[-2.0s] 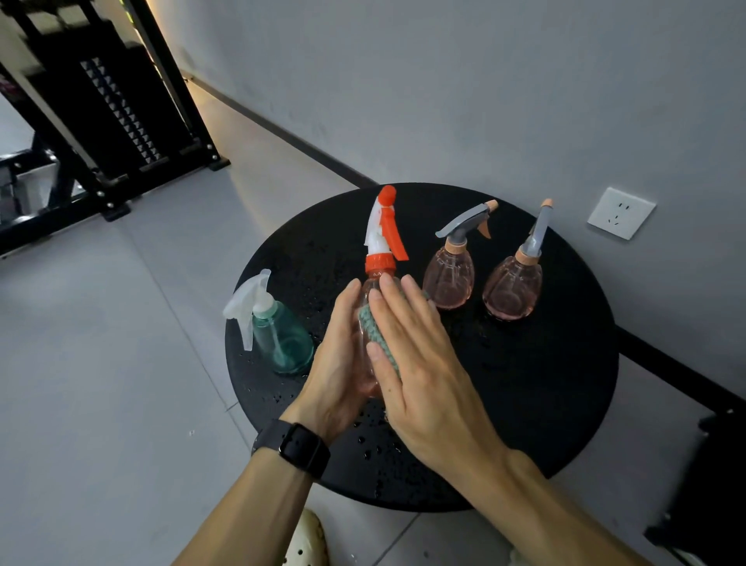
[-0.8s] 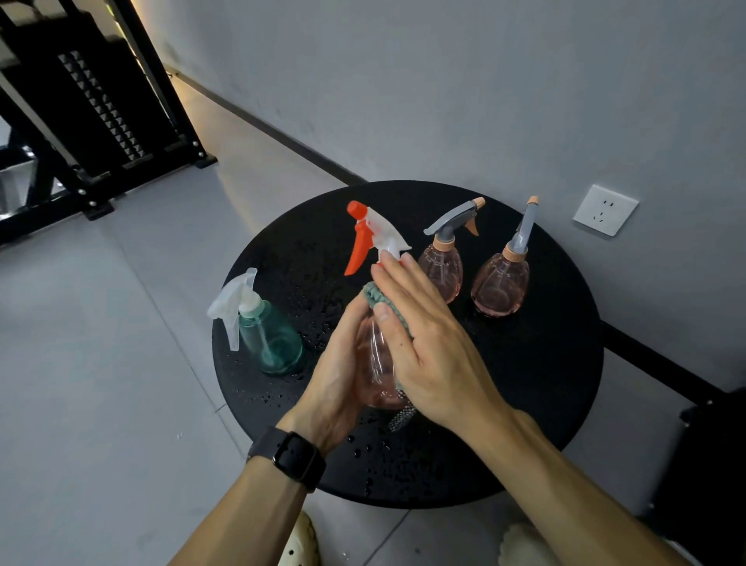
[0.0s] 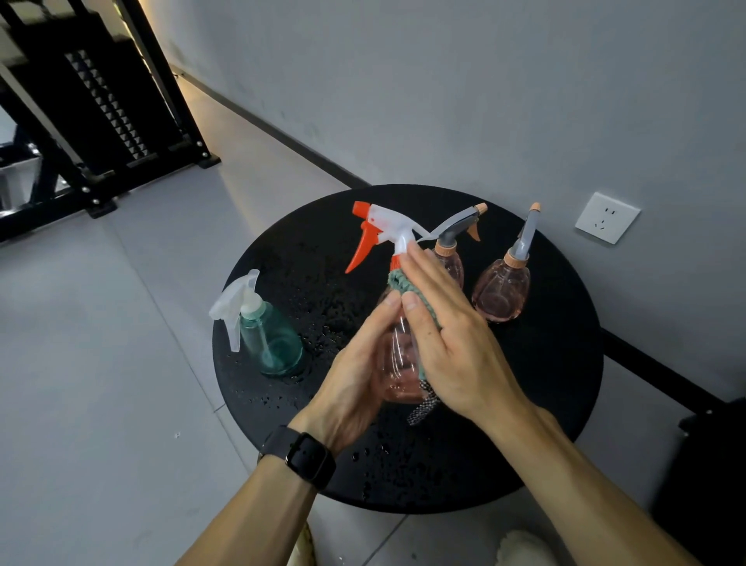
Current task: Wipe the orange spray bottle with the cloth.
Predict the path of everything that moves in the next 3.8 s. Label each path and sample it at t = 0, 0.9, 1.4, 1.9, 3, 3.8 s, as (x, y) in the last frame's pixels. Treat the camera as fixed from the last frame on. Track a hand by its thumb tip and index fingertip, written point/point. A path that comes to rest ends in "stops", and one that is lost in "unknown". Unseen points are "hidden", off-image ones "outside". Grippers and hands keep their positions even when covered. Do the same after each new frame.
clear spray bottle with orange and white trigger: (400, 317) (397, 319) (372, 311) (380, 306) (357, 288) (389, 305)
green cloth: (413, 299) (400, 296) (377, 314) (392, 301) (386, 308) (409, 294)
left hand: (398, 293)/(429, 295) (392, 289)/(436, 308) (369, 279)/(411, 293) (375, 283)/(416, 291) (347, 267)/(394, 276) (377, 283)/(413, 296)
right hand: (405, 294)/(402, 247) (398, 295)/(393, 250) (378, 316)/(375, 265) (391, 306)/(392, 253) (387, 316)/(396, 262) (408, 297)/(407, 251)

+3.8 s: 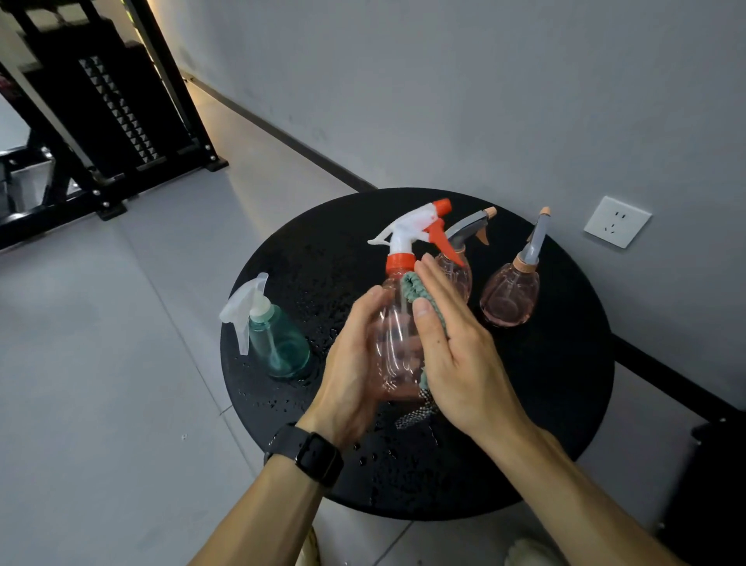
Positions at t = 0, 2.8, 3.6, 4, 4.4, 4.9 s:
clear spray bottle with orange and white trigger: (399, 309) (385, 310) (424, 335) (431, 336) (424, 328) (409, 346)
green cloth: (420, 299) (396, 315) (433, 277) (443, 274) (468, 268) (416, 287)
left hand: (388, 288)/(423, 300) (391, 318)/(393, 291) (461, 363)/(438, 304) (457, 353)/(438, 310) (446, 347)/(432, 302) (418, 302)/(422, 311)
right hand: (419, 302)/(417, 255) (397, 318)/(384, 272) (440, 290)/(431, 244) (455, 295)/(446, 245) (472, 280)/(478, 235) (429, 300)/(424, 253)

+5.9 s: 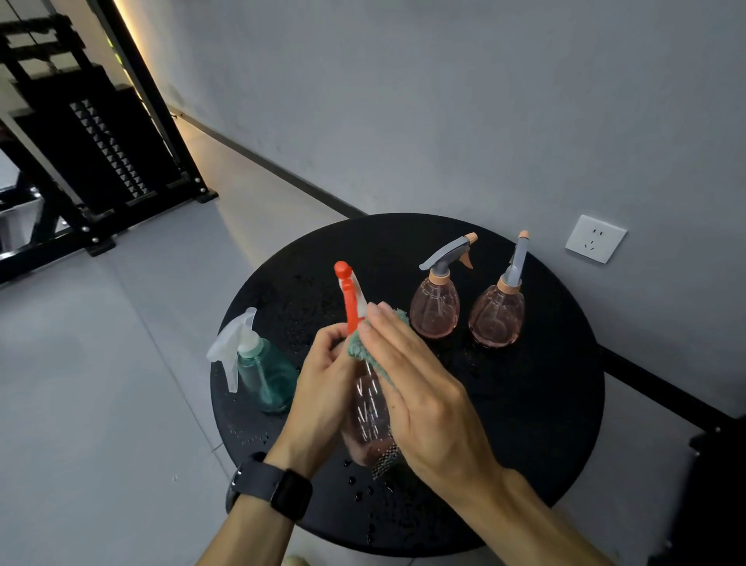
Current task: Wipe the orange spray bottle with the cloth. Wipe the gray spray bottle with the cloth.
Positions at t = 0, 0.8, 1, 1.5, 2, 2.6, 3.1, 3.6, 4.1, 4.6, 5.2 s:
clear spray bottle with orange and white trigger: (367, 376) (384, 408) (387, 408) (388, 393) (379, 383) (376, 380) (339, 345) (341, 347) (339, 351) (331, 345) (331, 345)
green cloth: (365, 349) (381, 334) (391, 331) (382, 329) (379, 323) (384, 326) (430, 319) (446, 311) (443, 315) (478, 315) (521, 312)
left hand: (370, 340)/(372, 332) (399, 362)/(416, 367) (413, 364)/(420, 358) (399, 346)/(402, 352) (408, 371)/(403, 342) (404, 371)/(395, 343) (347, 331)/(343, 309) (350, 330)/(345, 314) (348, 333)/(339, 315) (385, 365)/(364, 350) (454, 281)/(425, 270)
right hand: (382, 359)/(368, 315) (395, 346)/(375, 305) (406, 340)/(387, 303) (401, 346)/(381, 300) (397, 328)/(376, 282) (403, 338)/(381, 291) (437, 327)/(425, 287) (449, 321)/(440, 283) (447, 324)/(439, 286) (485, 325)/(476, 287) (529, 318)/(522, 284)

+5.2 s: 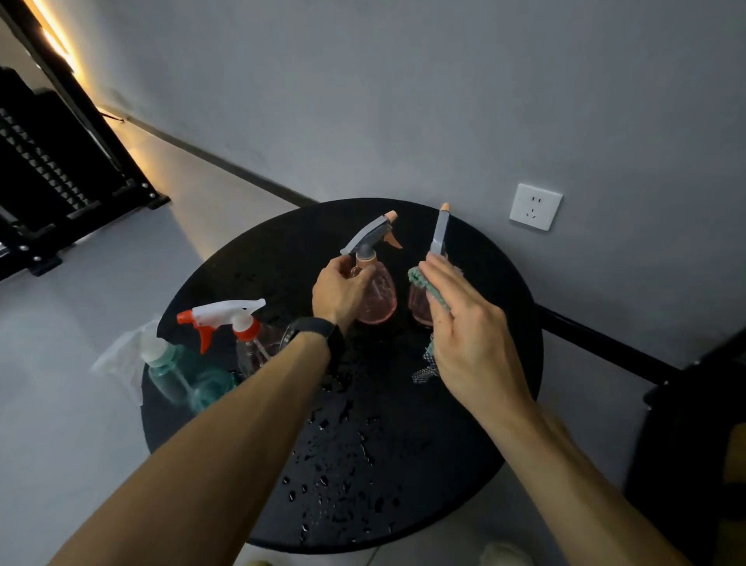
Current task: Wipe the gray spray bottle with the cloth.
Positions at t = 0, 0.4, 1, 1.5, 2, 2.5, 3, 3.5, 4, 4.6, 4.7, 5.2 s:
pink spray bottle with gray and peach trigger: (371, 277) (369, 273) (294, 339) (271, 332) (272, 328) (299, 335) (273, 331) (292, 347) (291, 346) (294, 331) (296, 332) (284, 322)
green cloth: (427, 288) (434, 278) (285, 348) (272, 365) (274, 374) (294, 359) (265, 382) (283, 334) (293, 330) (289, 330) (277, 343) (275, 347)
left hand: (377, 263)/(351, 255) (377, 255)/(364, 253) (292, 303)/(330, 318) (277, 286)/(304, 323) (262, 287)/(304, 317) (276, 291)/(332, 303) (270, 310)/(303, 334) (274, 309)/(334, 312) (268, 304)/(326, 304) (280, 303)/(323, 302) (279, 305)/(326, 298) (260, 302)/(321, 298)
right hand: (433, 293)/(427, 258) (440, 285)/(435, 250) (280, 371)/(277, 302) (276, 384)/(262, 325) (268, 397)/(260, 326) (270, 397)/(282, 306) (259, 403)/(249, 326) (272, 341)/(271, 276) (281, 336)/(297, 270) (283, 344)/(296, 279) (278, 350)/(276, 286) (275, 360)/(273, 295)

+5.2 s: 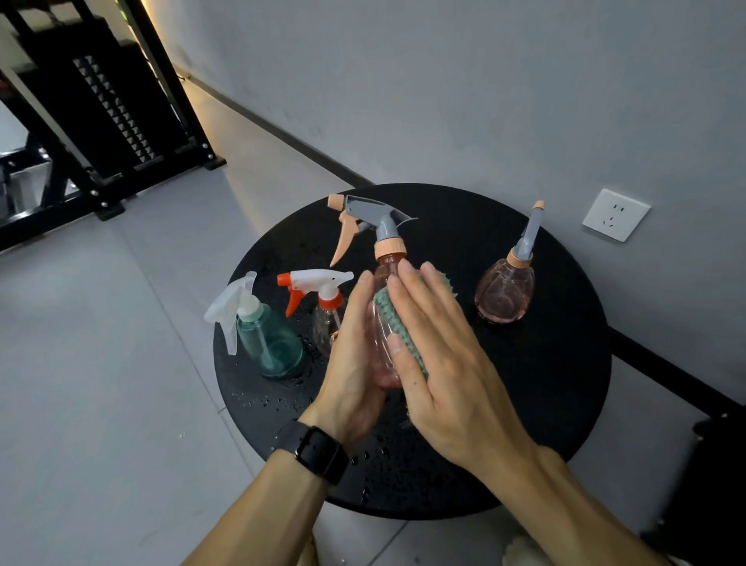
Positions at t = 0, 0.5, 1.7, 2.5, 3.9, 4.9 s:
pink spray bottle with gray and peach trigger: (390, 298) (405, 310) (387, 301) (409, 306) (421, 316) (403, 288)
green cloth: (395, 320) (414, 295) (404, 296) (414, 290) (420, 295) (399, 297)
left hand: (375, 275)/(426, 279) (402, 285)/(444, 307) (375, 272)/(425, 277) (400, 282)/(436, 290) (401, 278)/(448, 288) (378, 267)/(451, 274)
right hand: (395, 332)/(397, 271) (413, 300)/(412, 245) (403, 304)/(401, 244) (412, 297)/(411, 240) (419, 297)/(410, 242) (407, 317)/(396, 254)

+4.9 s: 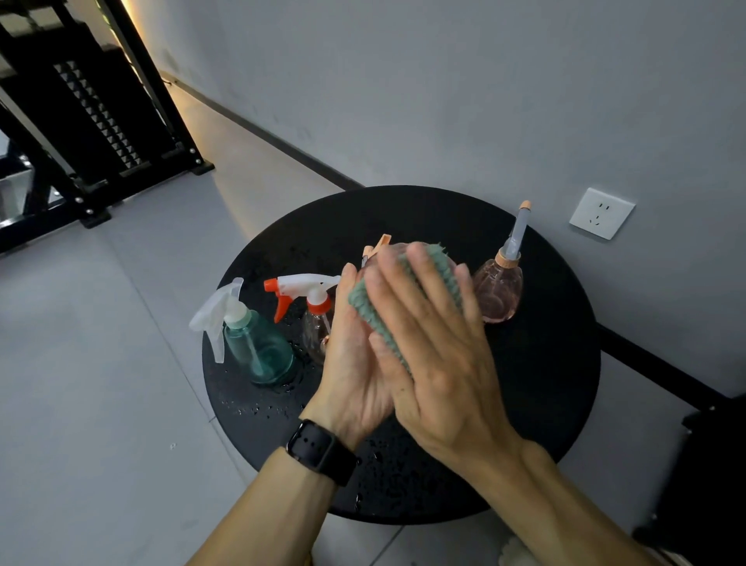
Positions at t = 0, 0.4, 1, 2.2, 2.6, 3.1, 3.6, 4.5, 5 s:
pink spray bottle with gray and peach trigger: (390, 292) (386, 296) (383, 298) (423, 360) (405, 343) (403, 346) (403, 339) (383, 345) (400, 395)
green cloth: (385, 301) (408, 284) (399, 295) (426, 288) (429, 295) (484, 265) (418, 292) (493, 253) (386, 300)
left hand: (365, 271)/(438, 277) (368, 269)/(420, 268) (371, 264)/(429, 266) (450, 372)/(439, 324) (424, 344)/(419, 314) (435, 351)/(417, 320) (432, 346)/(414, 315) (395, 306)/(401, 313) (391, 313)/(435, 352)
right hand: (393, 321)/(380, 258) (405, 300)/(414, 234) (395, 314)/(397, 248) (434, 308)/(420, 262) (434, 318)/(421, 271) (484, 278)/(490, 233) (427, 311)/(407, 269) (497, 260)/(488, 223) (397, 315)/(377, 268)

